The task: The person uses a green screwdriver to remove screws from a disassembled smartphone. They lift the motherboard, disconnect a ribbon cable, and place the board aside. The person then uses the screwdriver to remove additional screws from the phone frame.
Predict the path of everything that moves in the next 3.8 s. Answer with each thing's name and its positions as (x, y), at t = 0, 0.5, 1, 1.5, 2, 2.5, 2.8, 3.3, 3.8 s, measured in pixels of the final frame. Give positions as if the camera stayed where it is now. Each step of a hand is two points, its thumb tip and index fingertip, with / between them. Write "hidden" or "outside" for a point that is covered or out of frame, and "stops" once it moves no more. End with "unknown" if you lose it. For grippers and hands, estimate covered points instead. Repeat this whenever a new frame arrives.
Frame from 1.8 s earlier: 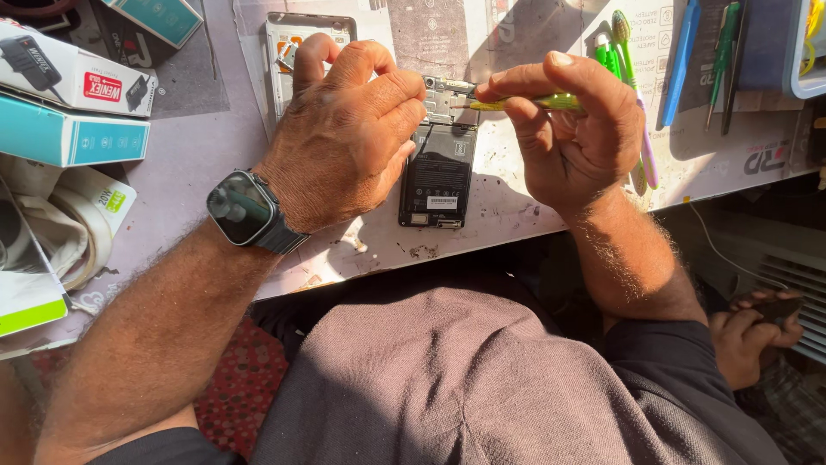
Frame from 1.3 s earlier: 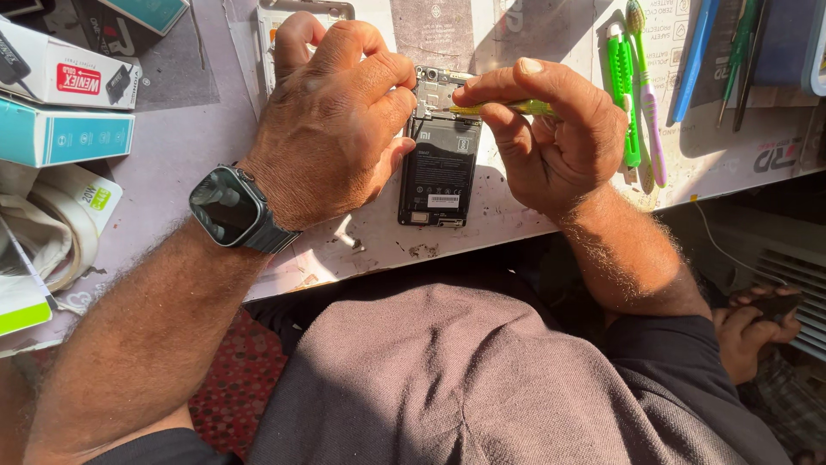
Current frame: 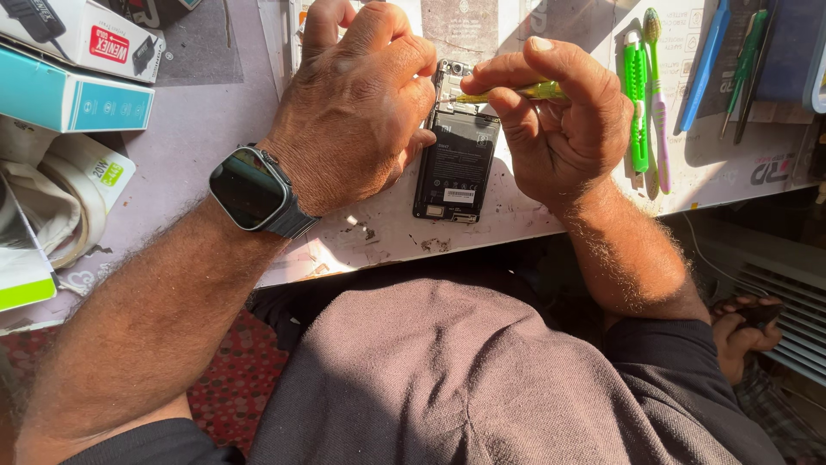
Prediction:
green precision screwdriver: (516, 93) (507, 94) (495, 101) (493, 98) (496, 87) (503, 94) (483, 83) (471, 80) (457, 88)
left hand: (424, 144)/(420, 99) (424, 142)/(415, 98) (439, 173)/(415, 135) (425, 166)/(418, 163) (432, 176)/(427, 178) (440, 182)/(430, 171) (436, 180)/(428, 163) (432, 176)/(416, 158) (440, 181)/(421, 154)
right hand: (497, 101)/(530, 46) (476, 109)/(516, 47) (467, 113)/(484, 57) (482, 104)/(481, 68) (471, 94)/(486, 36) (475, 86)/(486, 33) (469, 77)/(477, 19) (462, 81)/(468, 23) (462, 74)/(457, 15)

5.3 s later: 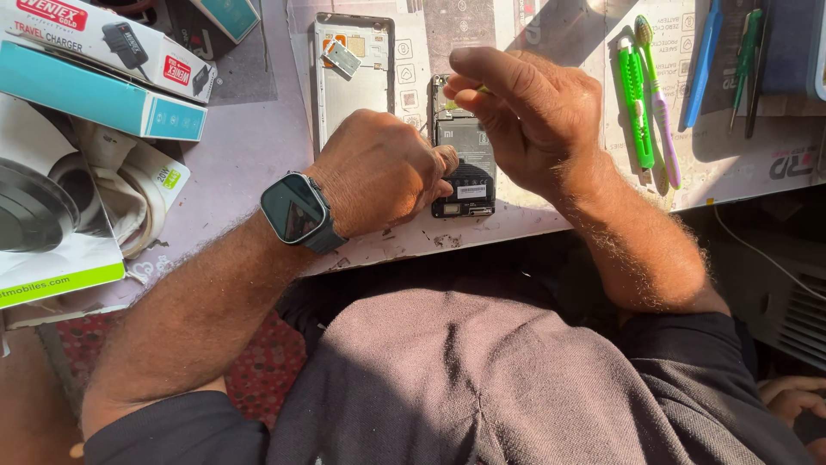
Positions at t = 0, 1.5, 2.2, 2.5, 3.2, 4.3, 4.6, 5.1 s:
green precision screwdriver: (475, 93) (410, 110) (522, 21) (517, 22) (533, 57) (527, 67) (523, 68) (512, 126)
right hand: (459, 87)/(460, 47) (408, 108)/(417, 57) outside outside (550, 58)/outside (546, 75)/outside (540, 74)/outside (500, 130)/(540, 75)

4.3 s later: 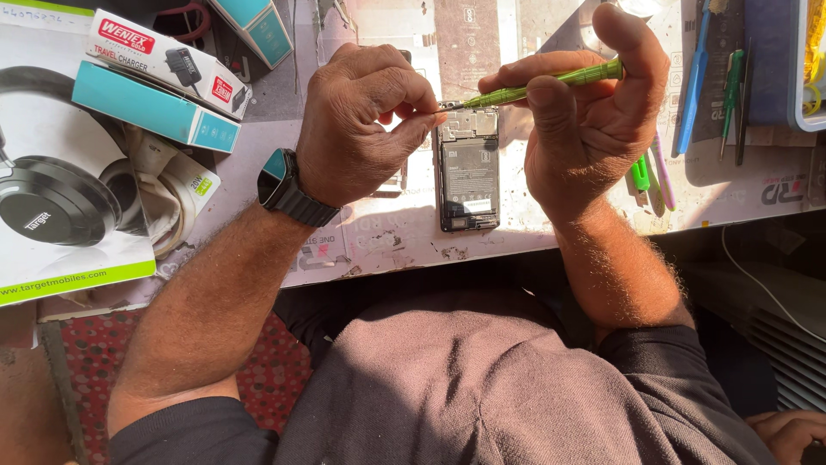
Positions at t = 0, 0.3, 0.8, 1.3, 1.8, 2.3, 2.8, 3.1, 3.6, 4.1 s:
green precision screwdriver: (527, 90) (523, 92) (514, 141) (498, 133) (492, 130) (490, 130) (487, 116) (480, 126) (474, 130) (465, 138)
left hand: (445, 120)/(429, 117) (446, 119)/(428, 116) (425, 141)/(434, 126) (438, 177)/(425, 121) stops
right hand: (542, 97)/(604, 16) (538, 97)/(600, 16) (503, 146)/(537, 97) (478, 140)/(504, 97) (476, 140)/(498, 92) (474, 141)/(496, 93) (475, 122)/(510, 65) (462, 140)/(490, 83) (457, 138)/(475, 89) (455, 139)/(467, 99)

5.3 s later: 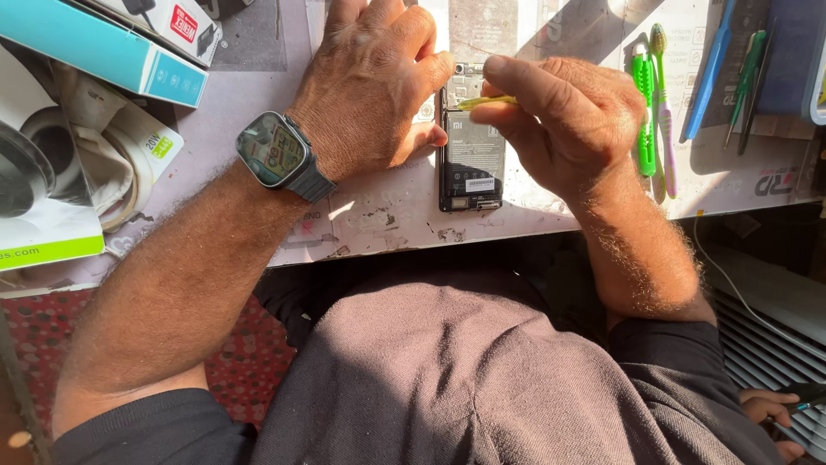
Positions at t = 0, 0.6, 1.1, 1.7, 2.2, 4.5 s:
green precision screwdriver: (490, 101) (490, 86) (488, 80) (477, 81) (488, 83) (456, 85)
left hand: (448, 147)/(443, 71) (455, 160)/(442, 69) (451, 158)/(438, 66) (456, 151)/(440, 57) (457, 154)/(438, 60) (390, 6)/(380, 32)
right hand: (475, 112)/(493, 64) (476, 93)/(482, 54) (476, 89)/(483, 51) (470, 82)/(474, 40) (470, 80)/(474, 38) (458, 76)/(475, 20)

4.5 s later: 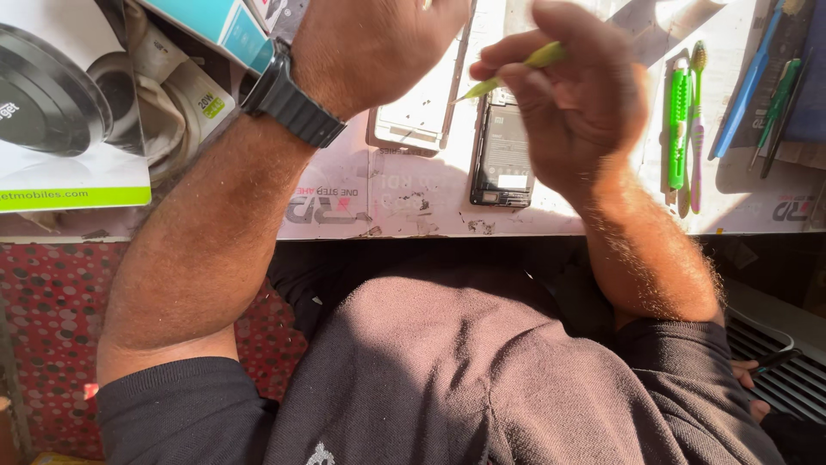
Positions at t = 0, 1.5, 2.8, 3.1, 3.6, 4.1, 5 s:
green precision screwdriver: (514, 72) (615, 56) (610, 59) (610, 62) (615, 74) (585, 82) (577, 80)
left hand: outside/(429, 18) (503, 88)/(485, 72) (497, 80)/(474, 74) (484, 77)/(472, 76) (478, 127)/(488, 71) (480, 149)/(485, 69) (478, 148)/(476, 70)
right hand: (515, 65)/(547, 7) (624, 70)/outside (607, 70)/(695, 5) (601, 76)/(694, 11) (605, 86)/(661, 38) (570, 91)/(623, 41) (557, 88)/(608, 35)

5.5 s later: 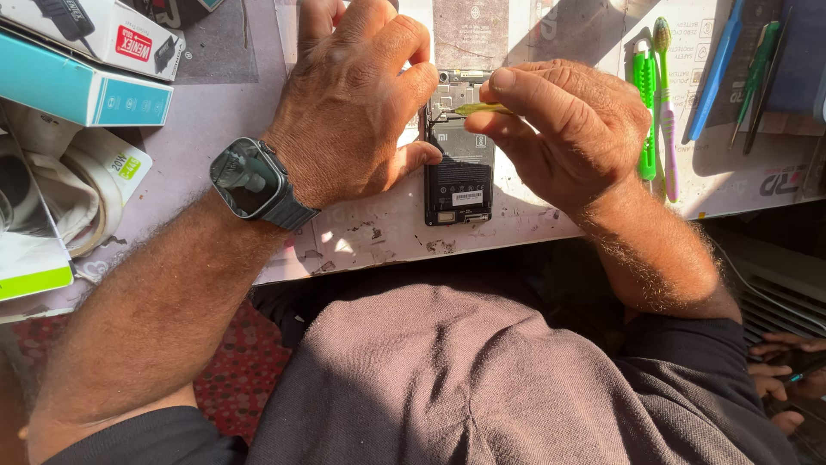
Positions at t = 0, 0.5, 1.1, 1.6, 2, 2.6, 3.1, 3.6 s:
green precision screwdriver: (488, 107) (480, 112) (499, 93) (498, 97) (498, 86) (482, 97) (492, 96) (495, 98)
right hand: (466, 123)/(493, 77) (478, 116)/(484, 82) (476, 112)/(486, 53) (480, 99)/(494, 49) (482, 92)/(495, 37) (483, 90)/(481, 41) (475, 86)/(489, 43) (473, 91)/(495, 44)

